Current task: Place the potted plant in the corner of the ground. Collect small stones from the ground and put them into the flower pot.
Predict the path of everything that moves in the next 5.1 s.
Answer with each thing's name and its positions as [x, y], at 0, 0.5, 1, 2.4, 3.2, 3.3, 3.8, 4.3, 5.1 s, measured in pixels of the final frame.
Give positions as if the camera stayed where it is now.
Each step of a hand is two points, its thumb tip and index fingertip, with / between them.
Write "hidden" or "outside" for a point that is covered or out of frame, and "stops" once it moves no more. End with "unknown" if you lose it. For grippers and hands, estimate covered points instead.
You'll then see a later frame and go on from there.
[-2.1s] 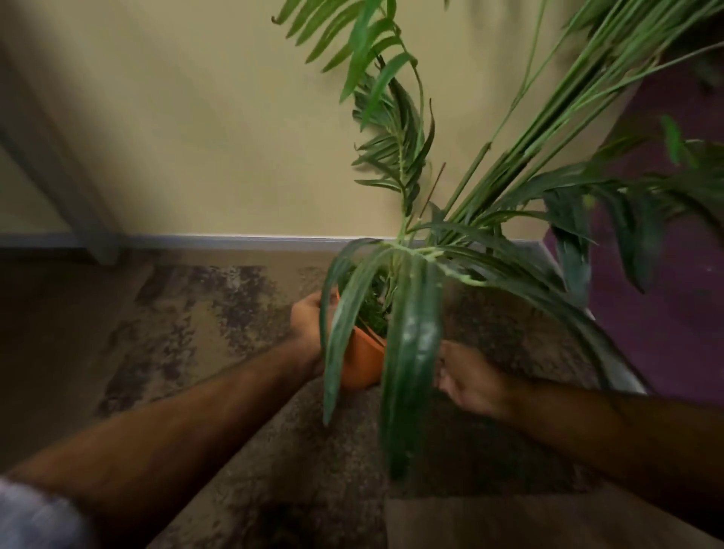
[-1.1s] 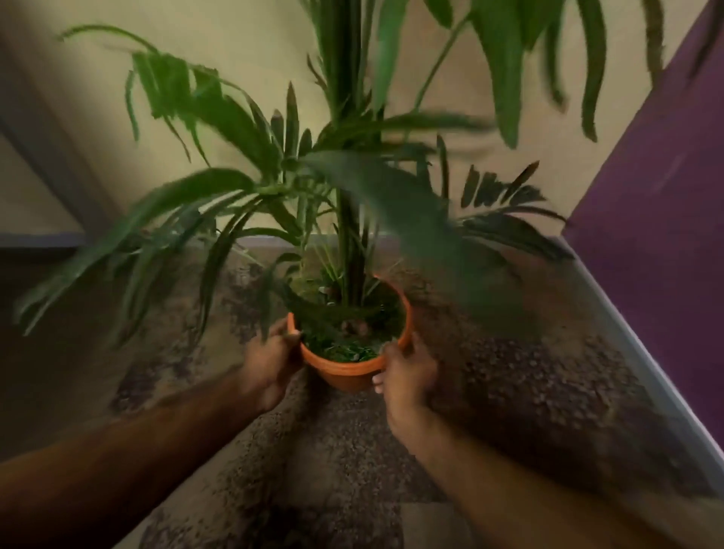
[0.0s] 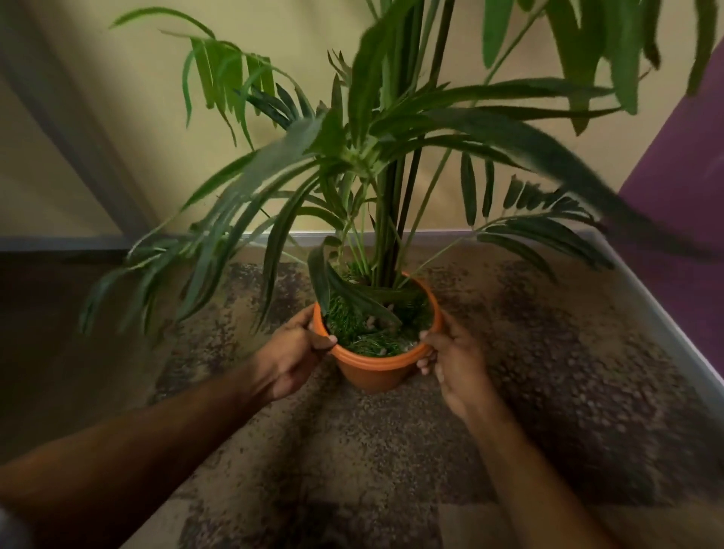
palm plant in orange pot: [377, 317] [324, 315] [308, 319] [306, 327] stops
handful of small brown stones: hidden hidden hidden hidden [590, 385] [590, 385] [590, 385] [590, 389] [606, 392]
left hand: [331, 349]/[342, 309] [272, 346]/[282, 309] [252, 349]/[266, 318] [446, 401]/[445, 385] [425, 320]/[413, 309] [424, 323]/[422, 315] [517, 364]/[524, 350] [536, 391]/[528, 386] [533, 385]/[515, 386]
right hand: [421, 334]/[422, 309] [361, 336]/[363, 312] [343, 332]/[351, 310] [586, 435]/[574, 404] [594, 426]/[591, 404] [597, 428]/[590, 406] [600, 425]/[592, 405] [570, 408]/[569, 393] [582, 397]/[586, 403]

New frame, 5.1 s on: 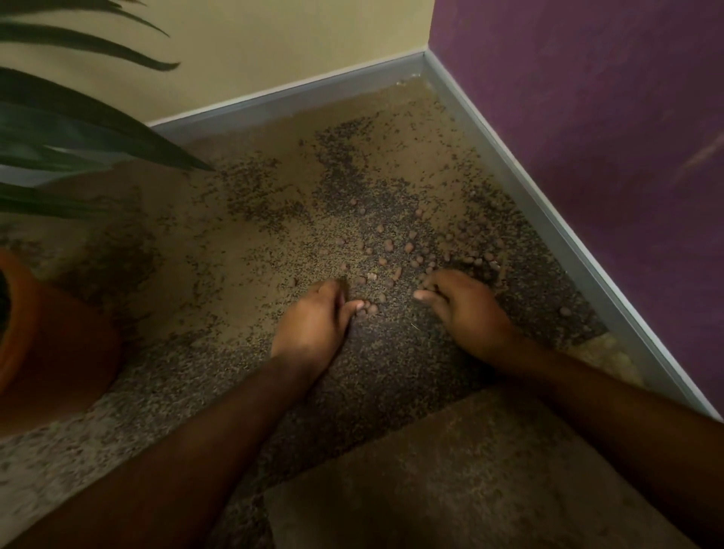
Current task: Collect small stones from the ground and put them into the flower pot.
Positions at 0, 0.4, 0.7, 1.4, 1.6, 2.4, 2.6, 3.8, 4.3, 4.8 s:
handful of small brown stones: [333, 299] [318, 308] [301, 310] outside outside hidden hidden hidden hidden hidden
handful of small brown stones: [431, 288] [436, 293] [405, 287] [51, 287] outside hidden hidden hidden hidden hidden
handful of small brown stones: hidden hidden hidden hidden hidden hidden hidden [334, 304] [351, 303] [342, 301]
handful of small brown stones: hidden hidden hidden hidden hidden hidden hidden [353, 302] [373, 300] [390, 295]
left hand: [360, 299]/[342, 307] [314, 264]/[331, 283] [287, 281]/[304, 289] outside outside outside outside [340, 318]/[333, 279] [371, 324]/[358, 286] [338, 308]/[352, 302]
right hand: [418, 292]/[426, 296] [425, 253]/[415, 267] [392, 262]/[381, 267] [51, 255]/[16, 281] outside outside [131, 260]/[117, 270] [351, 316]/[331, 278] [373, 300]/[367, 293] [404, 300]/[385, 299]

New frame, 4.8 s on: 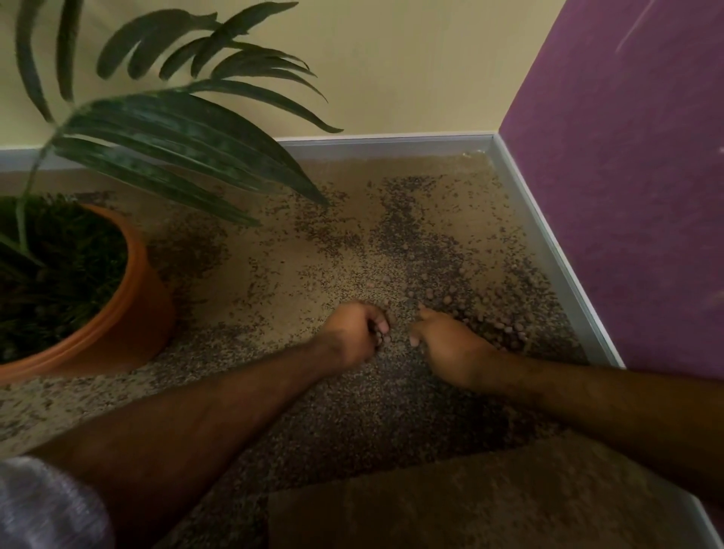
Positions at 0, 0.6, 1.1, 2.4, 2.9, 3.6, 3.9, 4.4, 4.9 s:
handful of small brown stones: [377, 334] [300, 324] [252, 323] outside hidden hidden hidden hidden hidden
handful of small brown stones: [421, 340] [404, 320] [382, 309] [34, 297] hidden hidden hidden hidden hidden
handful of small brown stones: hidden hidden hidden hidden hidden hidden hidden [432, 305] [420, 332]
left hand: [372, 340]/[386, 337] [307, 337]/[313, 327] [265, 340]/[268, 329] outside outside [298, 360]/[300, 335] [362, 348]/[358, 305] [394, 339]/[389, 306] [397, 351]/[407, 340]
right hand: [434, 347]/[415, 341] [399, 332]/[395, 332] [386, 314]/[383, 319] [36, 326]/[29, 305] [119, 281]/[98, 276] [435, 302]/[422, 298] [448, 331]/[441, 316] [437, 310]/[431, 280] [423, 337]/[415, 322]

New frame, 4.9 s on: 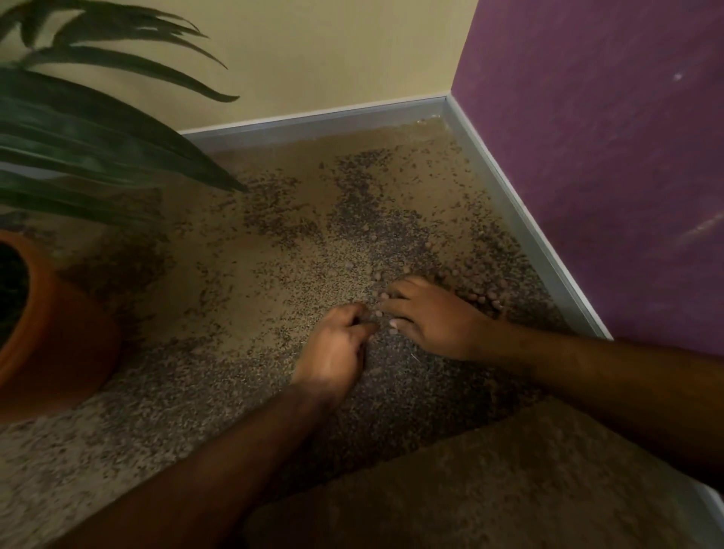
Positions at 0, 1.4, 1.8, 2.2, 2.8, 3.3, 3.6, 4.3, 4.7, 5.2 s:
handful of small brown stones: [366, 323] [298, 318] [273, 318] outside outside hidden hidden hidden hidden hidden
handful of small brown stones: [389, 315] [419, 299] [375, 290] [169, 320] outside hidden hidden hidden hidden hidden
handful of small brown stones: hidden hidden hidden hidden hidden hidden hidden [439, 310] [439, 310] [450, 323]
left hand: [367, 339]/[377, 325] [302, 332]/[311, 323] [286, 326]/[287, 312] [40, 395]/[23, 387] outside outside [75, 343]/[66, 338] [365, 351]/[370, 314] [427, 307]/[406, 255] [433, 348]/[428, 313]
right hand: [392, 320]/[383, 305] [412, 319]/[410, 313] [361, 283]/[362, 277] [155, 315]/[141, 312] outside [103, 286]/[67, 296] [297, 283]/[287, 291] [451, 309]/[447, 293] [428, 317]/[429, 279] [431, 346]/[437, 334]

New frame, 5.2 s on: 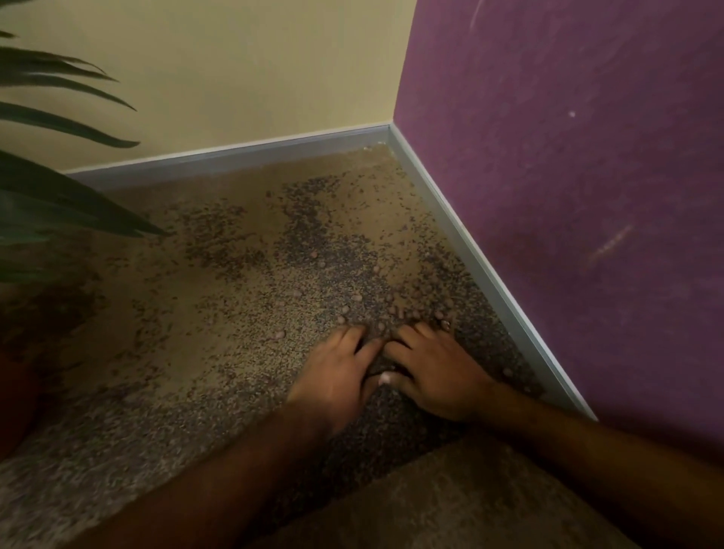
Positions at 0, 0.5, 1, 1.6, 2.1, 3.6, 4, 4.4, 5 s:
handful of small brown stones: [368, 342] [336, 378] [335, 381] [287, 380] [12, 454] hidden hidden hidden hidden
handful of small brown stones: [396, 349] [402, 390] [399, 379] [398, 387] [183, 422] hidden hidden hidden hidden
left hand: [385, 374]/[380, 338] [333, 396]/[342, 372] [332, 389]/[345, 388] [300, 380]/[300, 370] [43, 456]/[45, 441] outside [2, 451]/outside [287, 411]/[286, 365] [395, 355]/[388, 310]
right hand: [382, 373]/[389, 358] [381, 401]/[391, 374] [383, 382]/[396, 373] [376, 344]/[378, 364] [212, 339]/[185, 386] outside [290, 276]/[277, 286] [424, 343]/[417, 328] [399, 319]/[398, 280]

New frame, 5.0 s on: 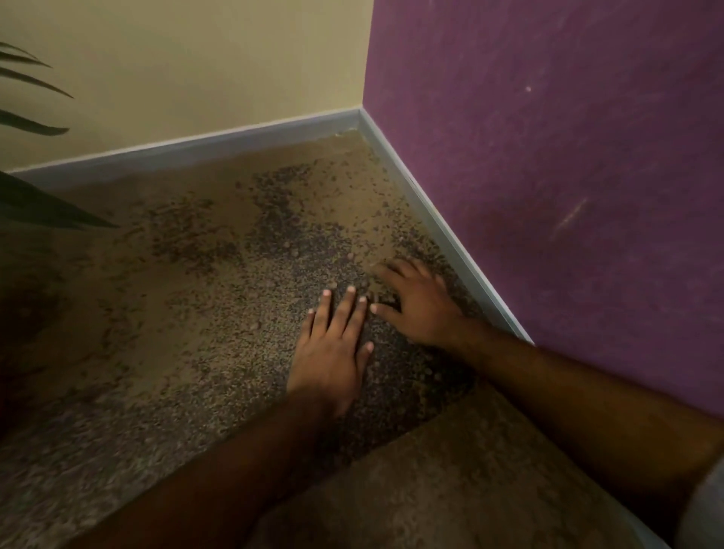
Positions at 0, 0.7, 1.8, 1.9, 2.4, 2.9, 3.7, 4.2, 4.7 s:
handful of small brown stones: hidden [359, 321] [307, 342] [292, 342] [228, 367] outside outside outside hidden
handful of small brown stones: [387, 294] [415, 333] [416, 345] [423, 336] [377, 318] [159, 358] outside outside hidden
left hand: [370, 340]/[362, 296] [376, 353]/[370, 327] [306, 344]/[314, 344] [294, 334]/[303, 337] [237, 338]/[232, 351] outside outside outside outside
right hand: [374, 305]/[372, 266] [397, 351]/[407, 332] [400, 341]/[413, 347] [405, 326]/[420, 347] [370, 284]/[356, 299] [144, 322]/[123, 355] outside unknown

